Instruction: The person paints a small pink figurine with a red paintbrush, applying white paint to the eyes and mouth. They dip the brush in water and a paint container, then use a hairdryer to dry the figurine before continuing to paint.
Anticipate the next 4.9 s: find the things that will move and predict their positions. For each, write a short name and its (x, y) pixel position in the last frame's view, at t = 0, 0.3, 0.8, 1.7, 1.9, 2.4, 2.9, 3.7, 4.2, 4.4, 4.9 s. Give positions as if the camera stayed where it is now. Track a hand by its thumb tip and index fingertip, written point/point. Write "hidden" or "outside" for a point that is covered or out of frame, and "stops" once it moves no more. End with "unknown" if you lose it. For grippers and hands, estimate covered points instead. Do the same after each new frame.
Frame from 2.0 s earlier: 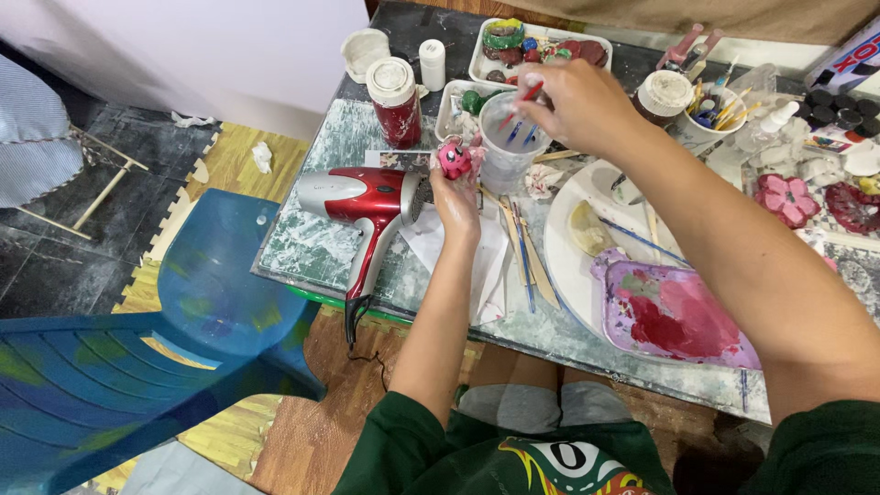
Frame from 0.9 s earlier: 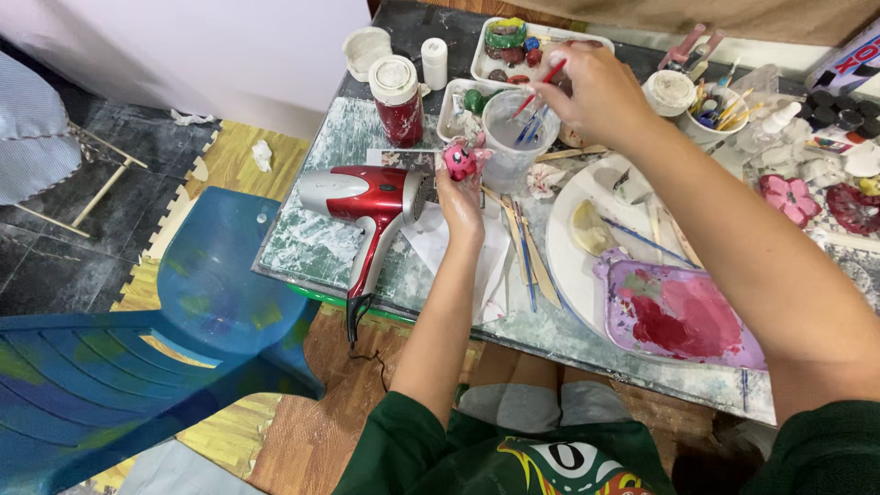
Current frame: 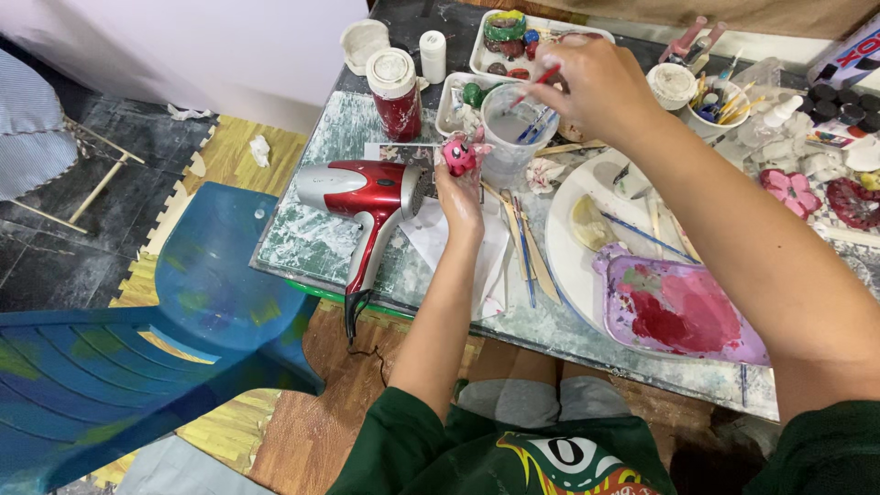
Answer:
small pink figurine: (459, 155) (459, 156) (462, 156) (460, 157) (461, 156) (459, 157) (460, 158) (460, 155) (471, 192) (502, 214) (546, 233)
red paintbrush: (539, 83) (533, 84) (544, 68) (539, 80) (541, 88) (614, 42) (631, 73) (567, 162) (692, 165) (784, 137) (739, 99)
left hand: (440, 157)/(461, 134) (441, 157)/(462, 135) (441, 158)/(461, 136) (441, 157)/(462, 135) (443, 157)/(464, 134) (439, 160)/(459, 138) (441, 160)/(460, 138) (441, 157)/(460, 136) (449, 196)/(469, 174) (478, 213)/(511, 192) (523, 231)/(559, 216)
right hand: (525, 94)/(544, 79) (512, 96)/(534, 86) (532, 72)/(553, 70) (521, 90)/(538, 81) (525, 100)/(541, 89) (590, 43)/(602, 54) (625, 68)/(633, 76) (562, 176)/(571, 165) (708, 153)/(700, 148) (801, 132)/(765, 142) (717, 116)/(730, 108)

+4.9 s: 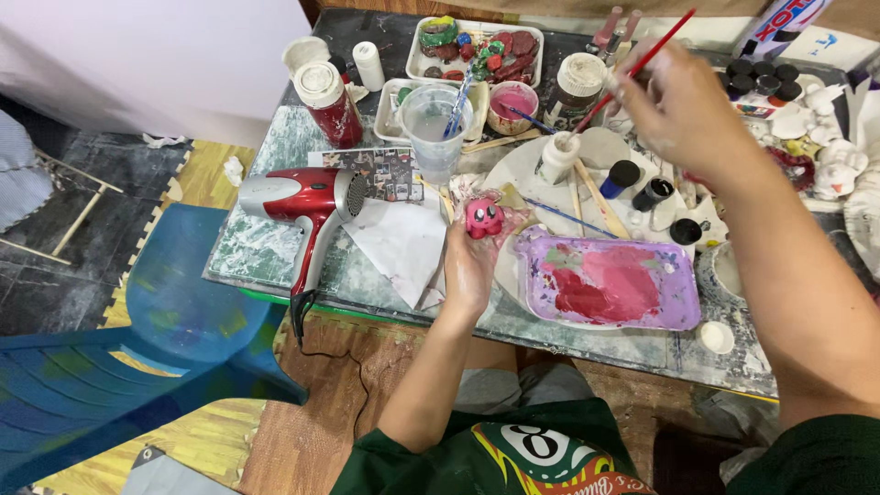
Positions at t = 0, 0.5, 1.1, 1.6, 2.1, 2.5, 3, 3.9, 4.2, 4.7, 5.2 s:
small pink figurine: (483, 217) (486, 221) (500, 231) (496, 241) (526, 278) (547, 305) (559, 309) (578, 317) stops
red paintbrush: (633, 71) (592, 104) (678, 96) (763, 128) outside outside (795, 371) (790, 372) (794, 376) (794, 376) (809, 383)
left hand: (460, 217)/(493, 200) (463, 220)/(492, 199) (476, 227)/(510, 208) (471, 238)/(512, 226) (502, 273)/(540, 256) (521, 296)/(564, 287) (535, 300)/(576, 291) (554, 306)/(597, 302) stops
right hand: (615, 89)/(627, 81) (578, 120)/(587, 110) (658, 95)/(663, 100) (759, 128)/(773, 127) outside outside (805, 368)/(810, 375) (803, 369)/(807, 380) (803, 368)/(807, 383) (804, 371)/(807, 384) (816, 372)/(816, 388)

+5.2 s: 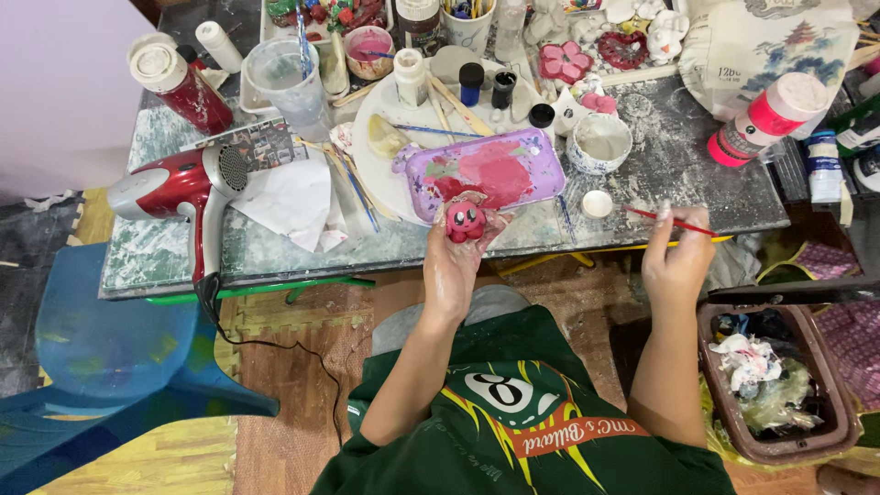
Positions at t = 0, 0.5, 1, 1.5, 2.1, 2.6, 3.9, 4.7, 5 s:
small pink figurine: (465, 221) (464, 219) (464, 220) (465, 220) (505, 226) (498, 231) (491, 239) stops
red paintbrush: (663, 219) (649, 219) (655, 221) (692, 219) (674, 244) (653, 238) (624, 286) (614, 293) (615, 293)
left hand: (441, 216)/(477, 202) (438, 215)/(476, 206) (439, 213)/(474, 203) (441, 214)/(477, 202) (473, 211)/(521, 205) (470, 220)/(516, 215) (461, 232)/(493, 210) stops
right hand: (664, 208)/(669, 221) (650, 212)/(653, 217) (657, 213)/(659, 224) (702, 204)/(693, 215) (710, 231)/(698, 247) (648, 235)/(644, 240) (574, 267)/(590, 266) (560, 269)/(579, 266) (560, 269)/(578, 265)

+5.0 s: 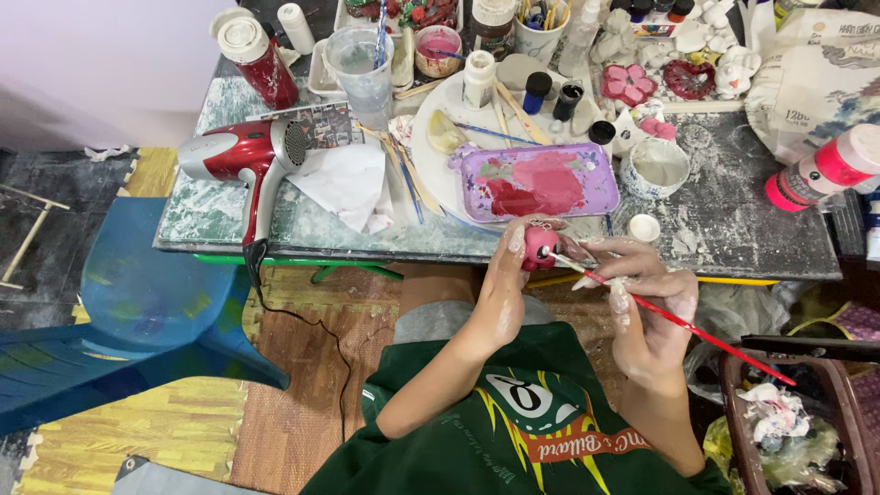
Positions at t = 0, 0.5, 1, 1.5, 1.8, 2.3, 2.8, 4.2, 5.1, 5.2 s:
small pink figurine: (540, 247) (540, 247) (540, 248) (540, 249) (541, 249) (532, 245) (531, 246) (512, 203) (519, 192) (519, 194)
red paintbrush: (670, 316) (668, 315) (670, 315) (671, 315) (671, 315) (682, 303) (667, 308) (765, 262) (696, 241) (695, 242)
left hand: (514, 236)/(547, 222) (515, 235)/(549, 221) (514, 236)/(548, 222) (514, 237)/(548, 221) (515, 236)/(548, 221) (507, 228)/(549, 224) (508, 230)/(545, 221) (486, 193)/(530, 192) (494, 180)/(529, 172) (493, 185)/(528, 175)
right hand: (613, 285)/(634, 284) (614, 286)/(636, 282) (615, 286)/(637, 282) (614, 287)/(636, 283) (614, 286)/(635, 280) (631, 283)/(647, 279) (614, 282)/(632, 278) (735, 236)/(736, 248) (674, 237)/(676, 239) (672, 237)/(676, 238)

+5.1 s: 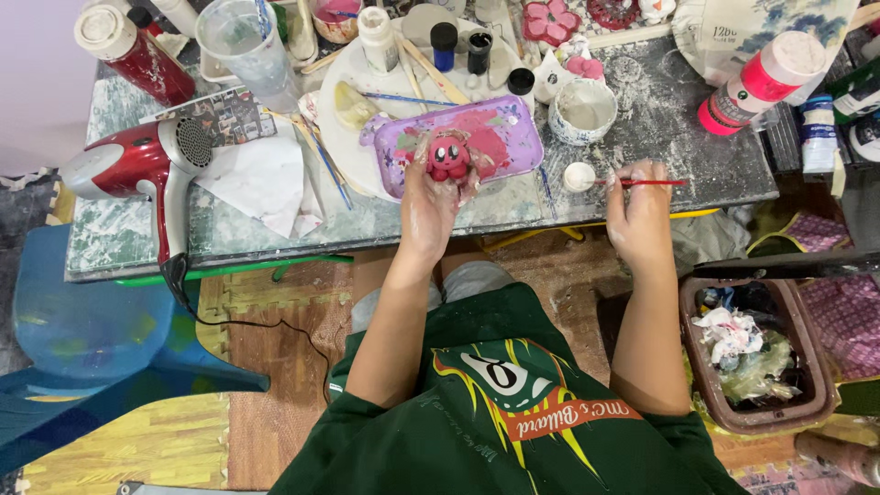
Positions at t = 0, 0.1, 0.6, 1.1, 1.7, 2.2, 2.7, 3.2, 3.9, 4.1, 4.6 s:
small pink figurine: (448, 158) (449, 161) (461, 176) (461, 195) (461, 199) stops
red paintbrush: (638, 182) (638, 183) (639, 220) (596, 226) (591, 236) stops
left hand: (419, 150)/(456, 135) (419, 154)/(455, 138) (431, 164)/(479, 160) (432, 180)/(477, 172) (432, 182)/(476, 171) (432, 184)/(478, 177) (431, 190)/(472, 176) (432, 187)/(471, 175) (432, 191)/(473, 179) (431, 189)/(468, 172) (431, 187)/(474, 177)
right hand: (616, 181)/(619, 182) (615, 182)/(618, 182) (594, 202)/(611, 209) (554, 210)/(579, 213) (543, 218)/(569, 218) stops

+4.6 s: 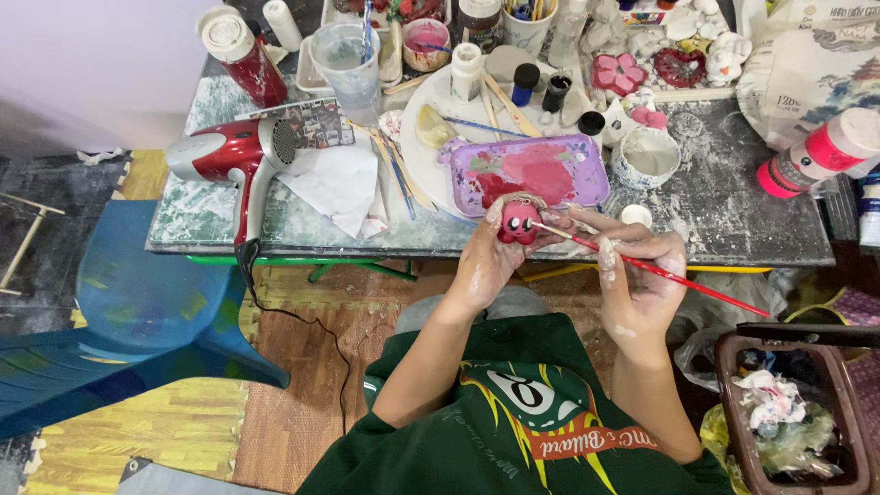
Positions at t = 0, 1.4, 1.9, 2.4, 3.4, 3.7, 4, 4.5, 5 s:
red paintbrush: (649, 269) (642, 269) (643, 271) (637, 290) (634, 292) (634, 291) (633, 292) (633, 289) (777, 273)
right hand: (603, 249)/(629, 250) (595, 249)/(620, 249) (598, 250)/(623, 251) (586, 262)/(615, 262) (583, 261)/(611, 263) (582, 263)/(611, 264) (580, 263)/(608, 262) (581, 265)/(608, 262) (734, 237)/(745, 248)

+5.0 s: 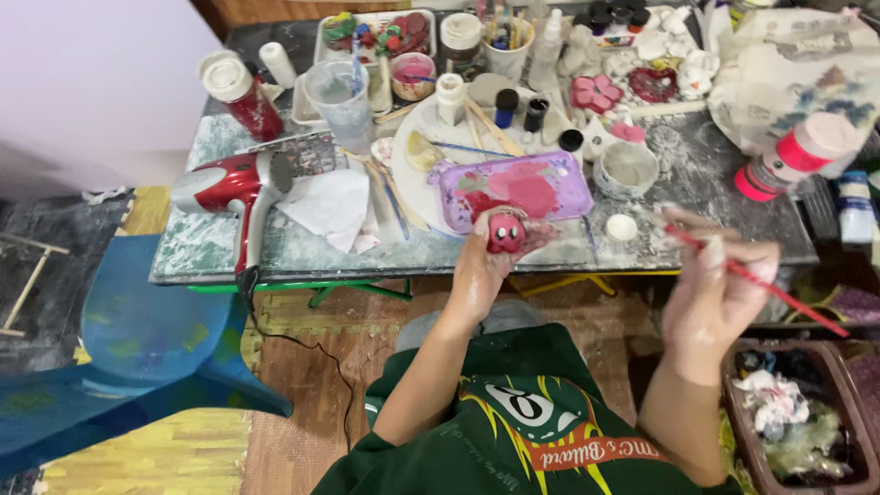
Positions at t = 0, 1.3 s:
red paintbrush: (749, 275) (684, 240)
right hand: (707, 243)/(718, 253) (654, 228)/(660, 234)

